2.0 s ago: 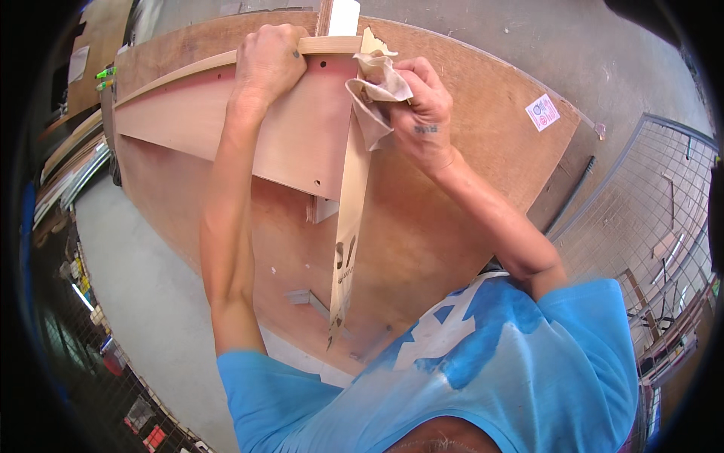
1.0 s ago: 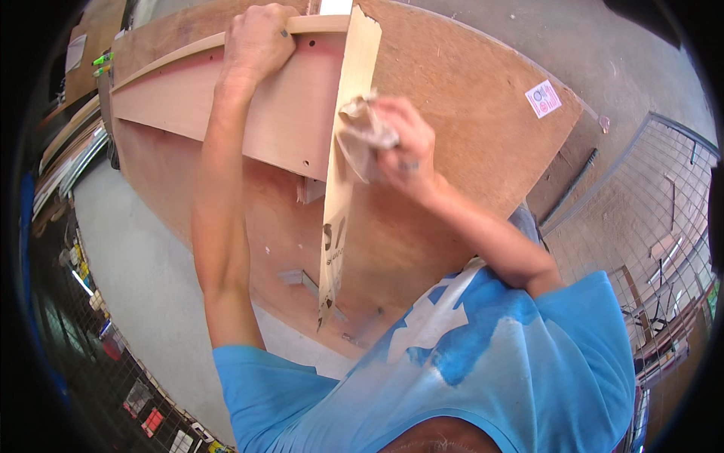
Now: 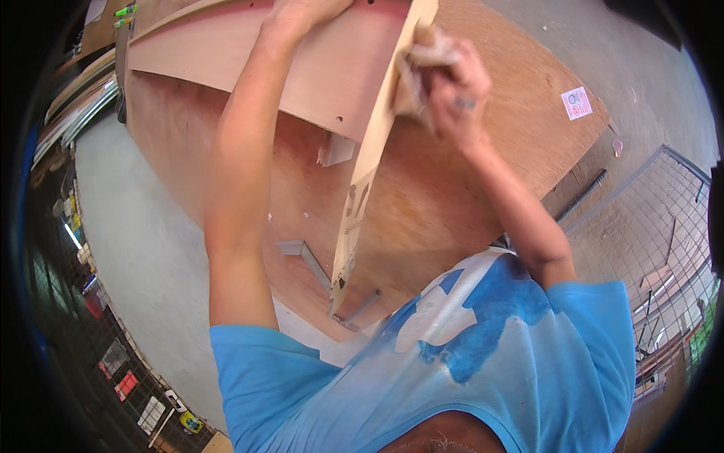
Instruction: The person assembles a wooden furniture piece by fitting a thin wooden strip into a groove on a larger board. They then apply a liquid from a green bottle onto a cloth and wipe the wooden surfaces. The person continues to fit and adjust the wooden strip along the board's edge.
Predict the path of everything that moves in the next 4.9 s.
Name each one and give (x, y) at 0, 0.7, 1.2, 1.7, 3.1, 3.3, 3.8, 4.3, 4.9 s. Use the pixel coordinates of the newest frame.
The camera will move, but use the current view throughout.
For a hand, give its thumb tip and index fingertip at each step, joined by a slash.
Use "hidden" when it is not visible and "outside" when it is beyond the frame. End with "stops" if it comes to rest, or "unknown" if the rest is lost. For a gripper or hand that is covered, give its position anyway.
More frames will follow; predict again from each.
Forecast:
crumpled whitish cloth: (421, 75) (423, 71) (435, 19) (414, 81) (405, 179) (444, 143) (408, 216) (379, 270) (379, 270)
metal try square: (309, 256) (309, 256) (309, 256) (309, 256) (309, 256) (309, 256) (309, 256) (309, 256) (313, 236)
long pinkish wooden board with edge strips: (277, 62) (304, 53) (291, 57) (272, 48) (329, 16) (278, 44) stops
left hand: outside outside outside outside outside outside (336, 441)/(320, 452) (292, 295)/(273, 290) (331, 261)/(320, 256)
right hand: (425, 64)/(418, 52) (439, 50)/(421, 30) (443, 32)/(430, 17) (436, 55)/(420, 37) (417, 163)/(399, 154) (458, 144)/(448, 124) (395, 250)/(381, 239) (402, 273)/(386, 274) (418, 280)/(402, 277)

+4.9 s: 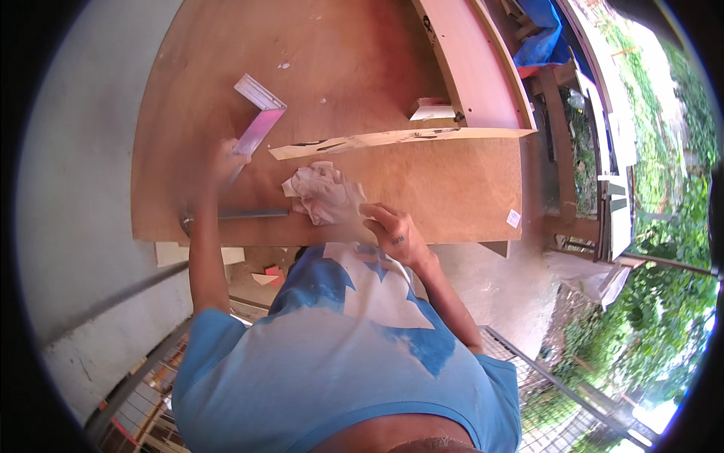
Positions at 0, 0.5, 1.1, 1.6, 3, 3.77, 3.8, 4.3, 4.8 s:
metal try square: (262, 122) (302, 68) (482, 260) (571, 271) (581, 154) (537, 33) (534, 29) (503, 20) outside
left hand: (246, 156)/(238, 142) (259, 126)/(254, 120) (429, 229)/(436, 228) (485, 198)/(488, 186) (464, 171)/(460, 170) (519, 138)/(513, 134) (519, 139)/(514, 134) (520, 150)/(515, 149) (526, 100)/(519, 105)
right hand: (372, 223)/(366, 210) (406, 211)/(411, 185) (489, 273)/(481, 254) (583, 290)/(577, 280) (586, 160)/(583, 144) (544, 60)/(534, 42) (543, 59)/(533, 41) (513, 52)/(501, 39) outside

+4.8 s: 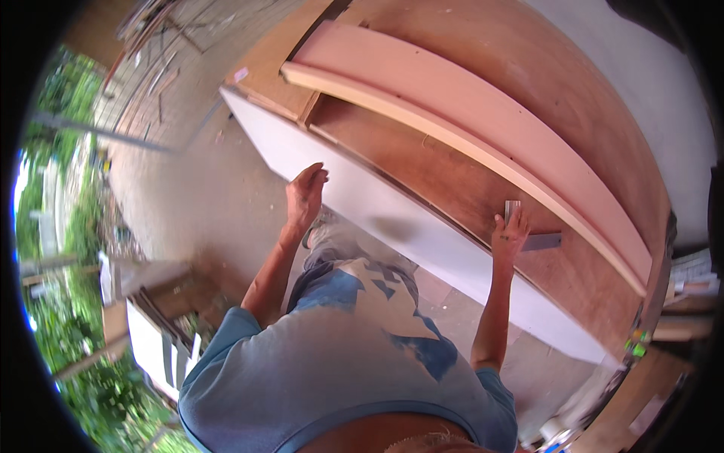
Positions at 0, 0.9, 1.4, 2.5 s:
long pinkish wooden board with edge strips: (498, 130) (454, 104) (422, 93) (410, 60)
left hand: (320, 174)/(320, 164) (377, 124)/(362, 121) (370, 106)/(376, 110) (362, 72)/(375, 83)
right hand: (500, 217)/(519, 205) (522, 107)/(526, 98) (503, 96)/(515, 113) (506, 69)/(521, 93)

